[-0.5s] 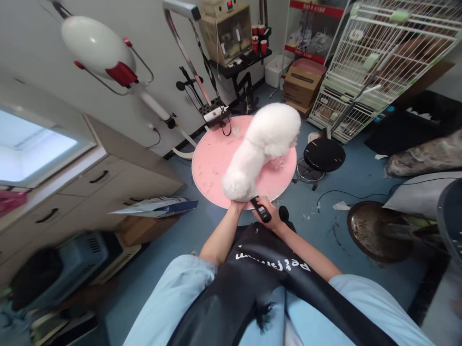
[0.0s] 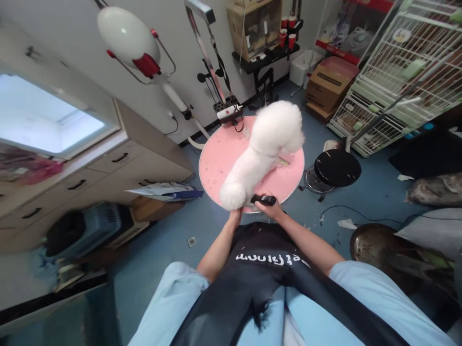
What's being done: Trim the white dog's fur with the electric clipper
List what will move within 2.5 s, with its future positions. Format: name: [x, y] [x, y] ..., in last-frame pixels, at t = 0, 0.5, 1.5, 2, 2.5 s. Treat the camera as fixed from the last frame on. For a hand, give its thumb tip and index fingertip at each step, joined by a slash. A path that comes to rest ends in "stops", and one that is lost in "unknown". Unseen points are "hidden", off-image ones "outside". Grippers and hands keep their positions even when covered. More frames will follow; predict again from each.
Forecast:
black electric clipper: [264, 200] [264, 205] [278, 177] [285, 160] hidden
fluffy white dog: [256, 163] [254, 163] [243, 164] stops
right hand: [257, 204]/[259, 199] [258, 207]/[259, 202] [267, 175]/[267, 174] [279, 161]/[279, 160] unknown

